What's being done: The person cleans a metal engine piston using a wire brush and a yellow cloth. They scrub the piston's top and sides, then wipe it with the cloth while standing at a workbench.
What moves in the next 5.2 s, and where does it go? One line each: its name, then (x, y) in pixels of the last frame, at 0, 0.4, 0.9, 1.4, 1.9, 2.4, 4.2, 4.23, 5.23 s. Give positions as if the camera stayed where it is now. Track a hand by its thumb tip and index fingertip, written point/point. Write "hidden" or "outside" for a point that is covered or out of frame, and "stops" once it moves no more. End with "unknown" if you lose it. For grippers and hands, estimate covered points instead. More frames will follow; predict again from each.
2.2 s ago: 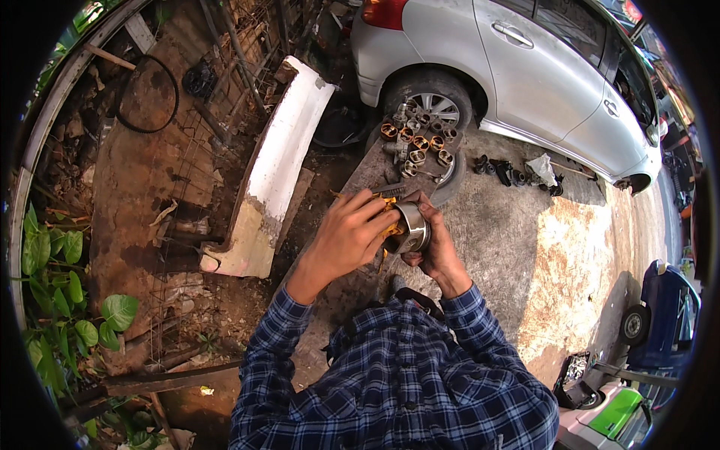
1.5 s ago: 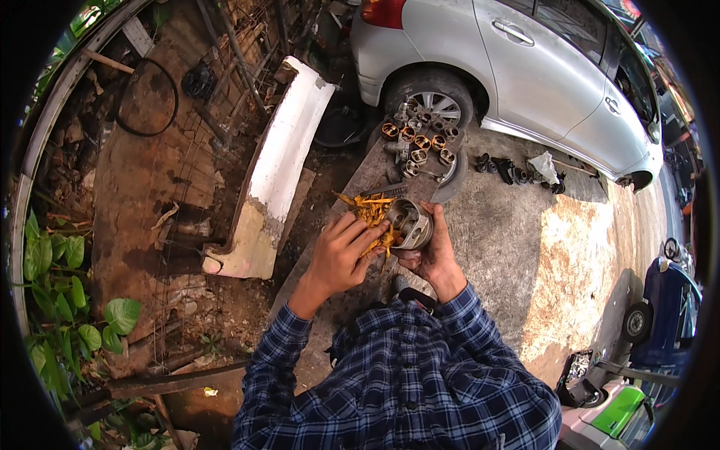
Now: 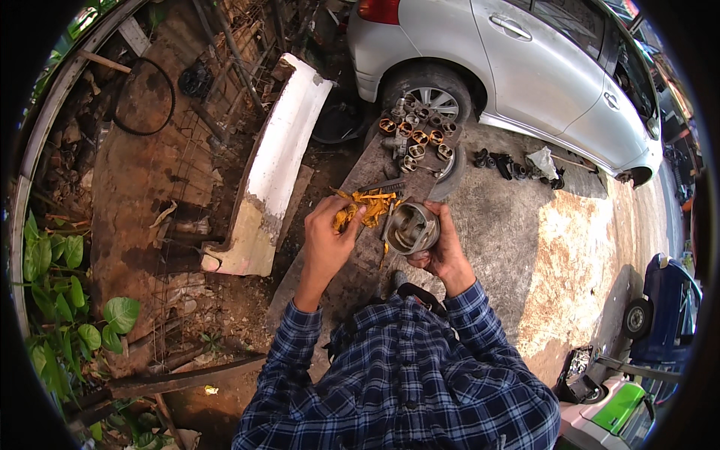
metal engine piston: (411, 228) (404, 235) (412, 235) (412, 233) (389, 250) (402, 265) (406, 219) stops
yellow cloth rag: (350, 215) (365, 233) (368, 243) (362, 241) (350, 240) (361, 260) (358, 236) (358, 237) (331, 213)
left hand: (362, 209)/(355, 208) (376, 223)/(377, 220) (386, 261)/(390, 230) (375, 260)/(387, 240) (346, 250)/(355, 233) (360, 270)/(380, 253) (356, 239)/(355, 229) (357, 240)/(357, 230) (339, 210)/(330, 196)
right hand: (445, 196)/(403, 214) (435, 201)/(399, 214) (431, 197)/(395, 216) (430, 195)/(396, 215) (387, 264)/(373, 223) (409, 270)/(390, 236) (426, 207)/(416, 203) (427, 207)/(417, 203) (424, 210)/(422, 200)

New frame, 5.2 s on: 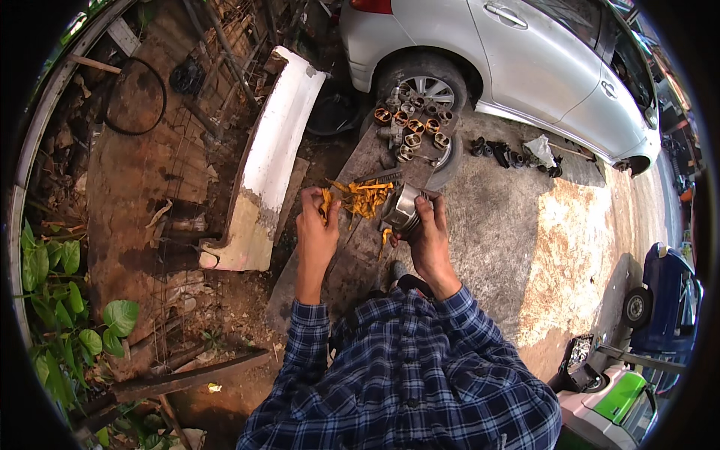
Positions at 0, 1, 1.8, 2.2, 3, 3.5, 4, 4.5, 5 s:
metal engine piston: (404, 208) (397, 201) (401, 197) (400, 199) (391, 206) (389, 211) (386, 211) (391, 203) (393, 193)
yellow cloth rag: (326, 205) (357, 218) (362, 222) (363, 222) (361, 227) (356, 223) (352, 226) (358, 226) (362, 221)
left hand: (335, 202)/(325, 188) (359, 215)/(358, 207) (359, 211)/(358, 201) (361, 213)/(354, 201) (351, 212)/(348, 203) (350, 213)/(357, 210) (342, 214)/(346, 208) (344, 213)/(349, 207) (351, 216)/(358, 211)
right hand: (421, 200)/(419, 189) (421, 192)/(411, 184) (430, 190)/(415, 176) (427, 193)/(417, 179) (417, 200)/(408, 186) (414, 204)/(403, 186) (417, 205)/(399, 188) (418, 198)/(404, 184) (413, 193)/(411, 177)

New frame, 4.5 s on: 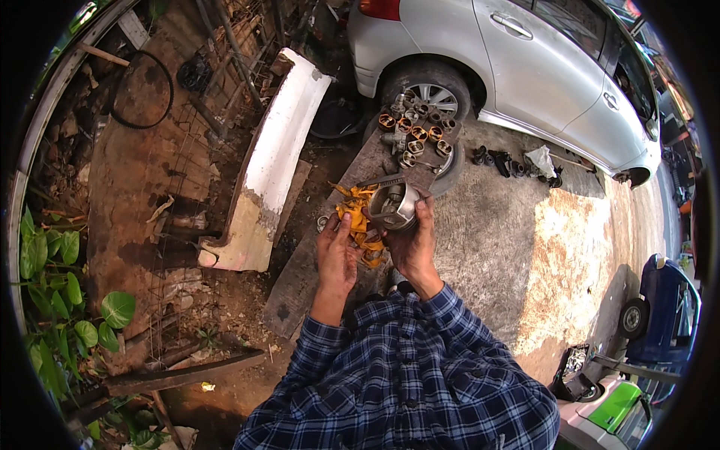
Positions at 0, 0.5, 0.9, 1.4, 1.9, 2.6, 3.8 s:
metal engine piston: (395, 207) (398, 197) (392, 201) (397, 205) (389, 214) (390, 208) (380, 259)
yellow cloth rag: (361, 228) (365, 224) (368, 226) (366, 215) (361, 220) (367, 232) (373, 226)
left hand: (348, 215)/(353, 209) (355, 218)/(362, 214) (360, 218)/(366, 214) (386, 239)/(371, 220) (336, 228)/(370, 211) (339, 229)/(365, 216) (356, 233)/(364, 241)
right hand: (422, 202)/(409, 188) (418, 197)/(416, 182) (383, 215)/(415, 190) (407, 204)/(411, 192) (376, 249)/(412, 207) (399, 200)/(391, 199) (400, 271)/(402, 279)

